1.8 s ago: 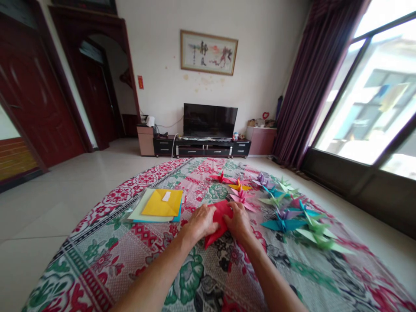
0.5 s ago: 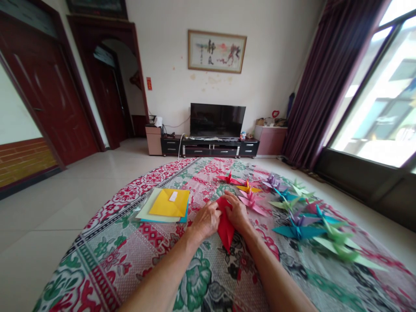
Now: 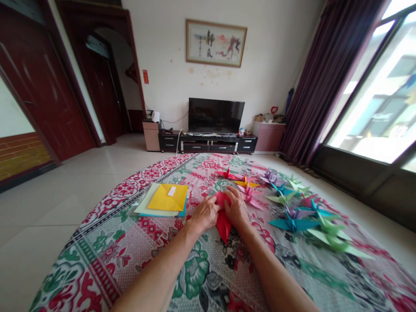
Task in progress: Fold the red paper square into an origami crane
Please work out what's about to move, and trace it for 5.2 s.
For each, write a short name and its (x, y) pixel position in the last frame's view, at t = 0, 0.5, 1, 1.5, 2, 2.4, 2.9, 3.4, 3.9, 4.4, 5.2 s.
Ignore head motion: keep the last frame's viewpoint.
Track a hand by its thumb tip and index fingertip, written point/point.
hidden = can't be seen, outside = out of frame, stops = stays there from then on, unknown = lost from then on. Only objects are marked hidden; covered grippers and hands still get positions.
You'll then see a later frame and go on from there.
left hand: (217, 210)/(220, 214) (218, 209)/(224, 211) (224, 208)/(224, 209) (223, 209)/(222, 213) (224, 209)/(222, 213) (218, 207)/(223, 206) (216, 230)/(222, 231) (219, 244)/(223, 249) (221, 246)/(223, 251) (216, 208)/(223, 204) (218, 212)/(226, 206)
right hand: (227, 201)/(222, 193) (228, 216)/(225, 214) (227, 219)/(223, 212) (231, 236)/(221, 234) (235, 225)/(225, 220) (228, 217)/(220, 214) (226, 216)/(217, 213) (226, 217)/(218, 213) (226, 217)/(217, 212) (224, 216)/(217, 213) (217, 239)/(217, 218)

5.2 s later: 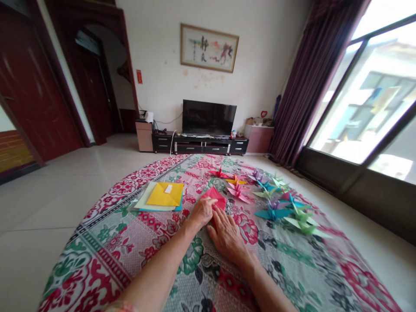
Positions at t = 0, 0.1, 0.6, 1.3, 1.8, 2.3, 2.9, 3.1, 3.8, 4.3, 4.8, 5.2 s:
red paper square: (214, 204) (215, 204) (217, 206) (217, 207) (217, 208) (216, 208) (218, 210) (215, 207) (214, 209) (224, 198) (219, 195) (218, 197)
left hand: (211, 206)/(218, 201) (212, 206)/(219, 203) (216, 208)/(218, 211) (219, 212)/(219, 211) (219, 213)/(219, 210) (207, 202)/(211, 193) (202, 206)/(209, 202) (199, 197)/(202, 195) (197, 192)/(197, 191) (203, 200)/(218, 192) (200, 198)/(210, 190) (199, 197)/(206, 189)
right hand: (210, 227)/(210, 210) (211, 231)/(210, 214) (214, 249)/(212, 246) (221, 204)/(219, 202) (226, 197)/(223, 198) (226, 202)/(221, 196) (231, 201)/(230, 204) (234, 202)/(231, 205) (230, 210)/(220, 203) (235, 204)/(229, 195) (237, 202)/(227, 197) (233, 205)/(228, 196)

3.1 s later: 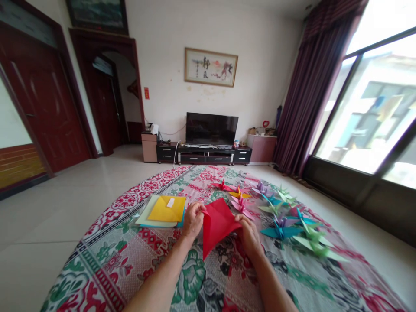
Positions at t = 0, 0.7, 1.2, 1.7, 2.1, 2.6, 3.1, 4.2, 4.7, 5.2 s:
red paper square: (218, 224) (217, 226) (227, 214) (222, 211) (221, 213) (218, 211) (215, 212) (216, 214) (211, 210) (215, 209)
left hand: (201, 213)/(205, 211) (199, 208)/(199, 206) (206, 217)/(220, 207) (202, 213)/(212, 205) (201, 212)/(208, 204) (203, 209)/(206, 202) (201, 209)/(203, 200) (204, 209)/(202, 194) (202, 207)/(200, 209) (205, 210)/(200, 216)
right hand: (238, 218)/(235, 222) (233, 228)/(223, 220) (239, 221)/(233, 211) (241, 219)/(230, 212) (237, 222)/(232, 212) (233, 222)/(231, 206) (230, 223)/(229, 207) (228, 217)/(234, 200) (231, 213)/(231, 202) (224, 220)/(222, 206)

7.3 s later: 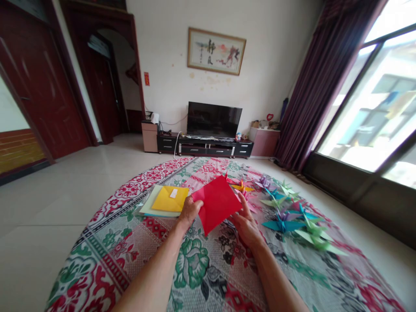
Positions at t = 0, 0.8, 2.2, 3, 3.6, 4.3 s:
left hand: (202, 203)/(202, 205) (203, 203)/(205, 185) (212, 210)/(215, 208) (211, 205)/(213, 201) (208, 199)/(209, 198) (209, 200)/(210, 199)
right hand: (233, 213)/(235, 195) (232, 213)/(232, 205) (238, 208)/(237, 209) (230, 212)/(228, 209) (226, 214)/(223, 206) (228, 212)/(225, 209)

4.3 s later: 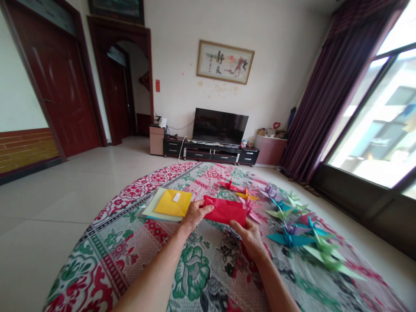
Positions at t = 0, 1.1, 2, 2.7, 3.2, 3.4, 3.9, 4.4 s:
red paper square: (225, 211) (223, 213) (223, 214) (226, 220) (228, 223) (228, 225) (226, 227) (225, 228)
left hand: (212, 207)/(213, 206) (211, 203)/(210, 205) (210, 203)/(208, 209) (210, 208)/(209, 215) (211, 210)/(211, 215) (211, 211)/(210, 217) (212, 216)/(211, 218) (214, 215)/(218, 209)
right hand: (232, 221)/(229, 217) (237, 216)/(231, 212) (238, 216)/(233, 214) (241, 222)/(241, 216) (243, 225)/(245, 218) (243, 226)/(245, 218) (242, 231)/(245, 220) (235, 228)/(230, 226)

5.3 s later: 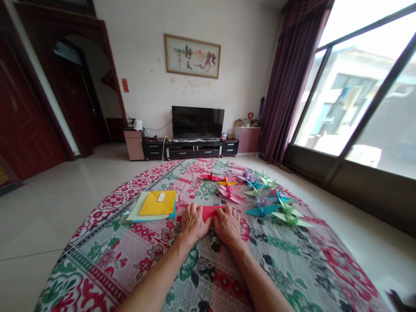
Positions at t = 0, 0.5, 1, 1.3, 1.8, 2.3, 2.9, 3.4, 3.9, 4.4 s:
left hand: (210, 217)/(202, 210) (203, 219)/(202, 208) (191, 219)/(200, 213) (193, 220)/(202, 214) (191, 222)/(202, 215) (220, 232)/(219, 216) (196, 220)/(195, 214) (201, 218)/(197, 209) (197, 213)/(197, 194) (198, 215)/(203, 213)
right hand: (217, 216)/(216, 213) (226, 218)/(221, 214) (230, 218)/(224, 215) (230, 218)/(223, 211) (215, 217)/(209, 211) (223, 218)/(217, 212) (223, 215)/(221, 208) (221, 215)/(219, 208) (216, 213)/(211, 205) (219, 220)/(213, 203)

